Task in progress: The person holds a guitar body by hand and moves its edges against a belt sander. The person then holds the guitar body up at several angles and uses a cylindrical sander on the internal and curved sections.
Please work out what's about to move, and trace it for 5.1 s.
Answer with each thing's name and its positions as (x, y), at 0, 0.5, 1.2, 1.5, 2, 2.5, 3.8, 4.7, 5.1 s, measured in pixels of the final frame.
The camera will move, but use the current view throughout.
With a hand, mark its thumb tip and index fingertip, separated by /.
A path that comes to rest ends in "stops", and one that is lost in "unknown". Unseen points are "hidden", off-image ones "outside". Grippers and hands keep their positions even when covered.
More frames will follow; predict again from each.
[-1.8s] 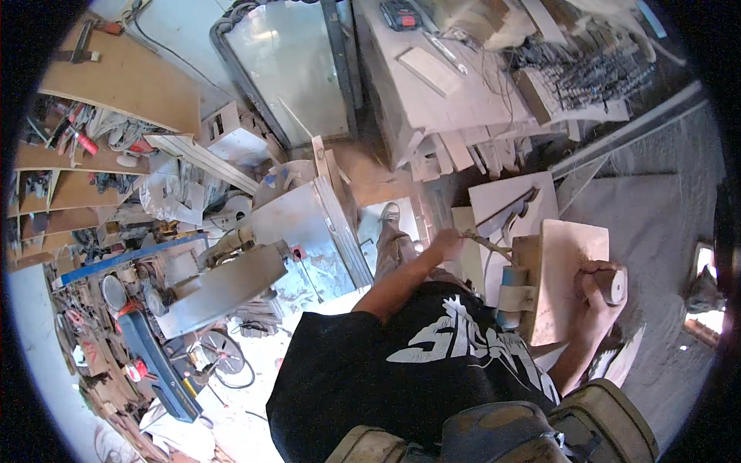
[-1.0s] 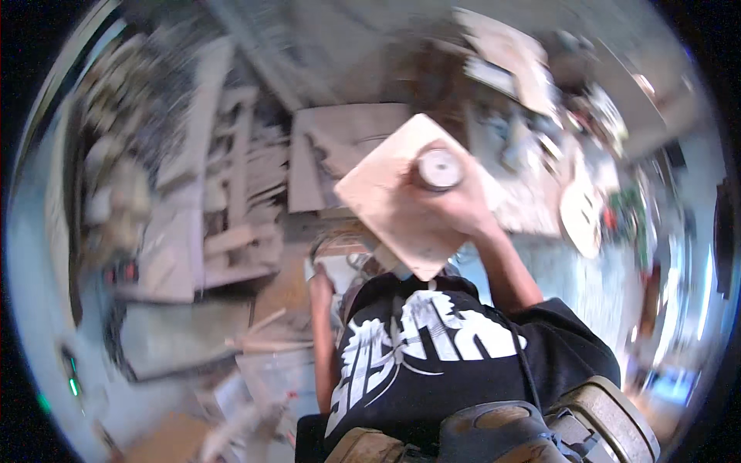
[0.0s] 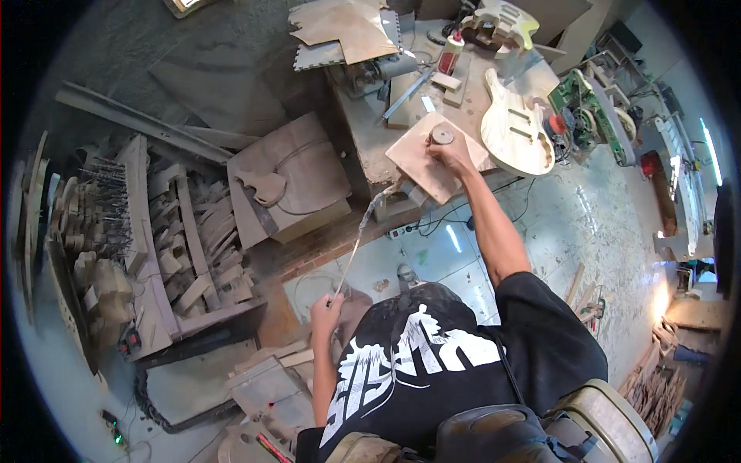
spindle sander with square wooden table: (435, 157) (440, 134) (427, 143) (415, 127) (433, 127) (452, 134) stops
white power cord with plug: (348, 266) (380, 263) (404, 267) (408, 258) (415, 253) (402, 260) (420, 292) (465, 297) (426, 219)
left hand: (342, 295)/(334, 307) (378, 288)/(369, 301) (401, 300)/(397, 307) (403, 293)/(399, 300) (409, 289)/(405, 294) (403, 289)/(399, 299) (332, 235)/(338, 243) (352, 265)/(345, 263) (379, 331)/(372, 330)
right hand: (428, 147)/(431, 136) (433, 127)/(436, 115) (407, 136)/(409, 133) (372, 152)/(369, 148) (425, 126)/(415, 114) (484, 115)/(485, 114) (591, 292)/(585, 289) (651, 272)/(647, 275) (462, 251)/(464, 249)

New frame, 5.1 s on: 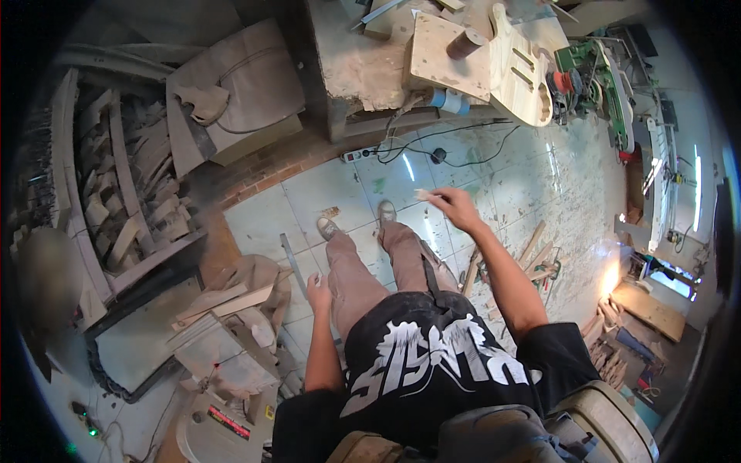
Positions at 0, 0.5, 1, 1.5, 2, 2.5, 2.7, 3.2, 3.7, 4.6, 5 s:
white power cord with plug: (396, 156) (406, 132) (425, 135) (424, 121) (424, 127) (385, 130) (385, 130) hidden hidden hidden hidden
unfinished pale wooden guitar body: (519, 75) (519, 75) (519, 75) (519, 75) (519, 75) (519, 75) (519, 75) (514, 74) (547, 68) (548, 172) (503, 161)
left hand: (324, 275)/(317, 272) (363, 285)/(353, 284) (368, 289)/(356, 290) (364, 294)/(355, 296) (362, 288)/(352, 289) (351, 262)/(342, 261) (333, 246)/(330, 246) (345, 236)/(342, 238) (343, 165)/(339, 169) (473, 124)/(467, 131) (436, 119)/(427, 119)
right hand: (432, 199)/(434, 197) (379, 174)/(390, 172) (366, 159)/(374, 154) (365, 152)/(372, 147) (364, 158)/(363, 152) (446, 193)/(449, 190) (513, 149)/(505, 154) (513, 116)/(503, 118) (549, 98)/(548, 99) (571, 235)/(559, 216) (528, 216)/(516, 198)

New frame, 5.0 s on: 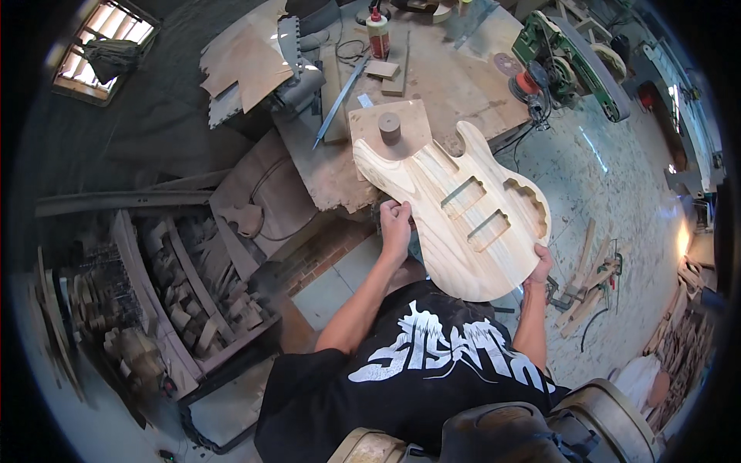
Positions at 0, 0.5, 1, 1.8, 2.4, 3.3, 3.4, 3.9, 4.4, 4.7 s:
unfinished pale wooden guitar body: (472, 218) (465, 213) (464, 207) (458, 202) (453, 203) (453, 198) (453, 198) (450, 195) (445, 192) (442, 192)
left hand: (405, 200)/(403, 201) (362, 147)/(351, 137) (356, 129)/(357, 120) (363, 127)/(357, 111) (352, 138)/(348, 127) (341, 158)/(341, 151) (340, 160)/(339, 154) (329, 166)/(327, 164) (321, 164)/(321, 164) (316, 165)/(318, 166)
right hand: (537, 245)/(525, 230) (529, 245)/(516, 233) (527, 244)/(513, 232) (524, 238)/(510, 227) (523, 228)/(509, 220) (528, 205)/(512, 200) (527, 202)/(511, 198) (524, 192)/(506, 188) (520, 177)/(503, 177) (519, 175)/(503, 176)

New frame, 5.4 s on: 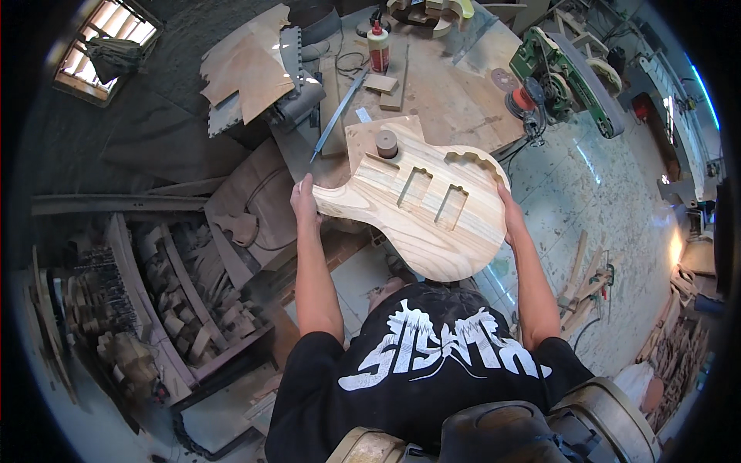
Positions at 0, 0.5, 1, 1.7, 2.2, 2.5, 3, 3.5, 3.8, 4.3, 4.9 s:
left hand: (307, 174)/(312, 178) (313, 177)/(316, 180) (314, 178)/(316, 181) (306, 176)/(308, 180) (309, 170)/(311, 175) (308, 169)/(312, 175) (314, 159)/(318, 165) (320, 152)/(323, 158) (319, 152)/(322, 158) (315, 153)/(318, 158) (310, 159)/(314, 164)
right hand: (500, 184)/(487, 190) (502, 187)/(488, 192) (503, 188)/(490, 193) (502, 186)/(489, 193) (502, 190)/(488, 195) (501, 192)/(488, 197) (502, 205)/(489, 210) (502, 215)/(488, 221) (503, 213)/(489, 219) (503, 208)/(489, 212) (504, 199)/(491, 205)

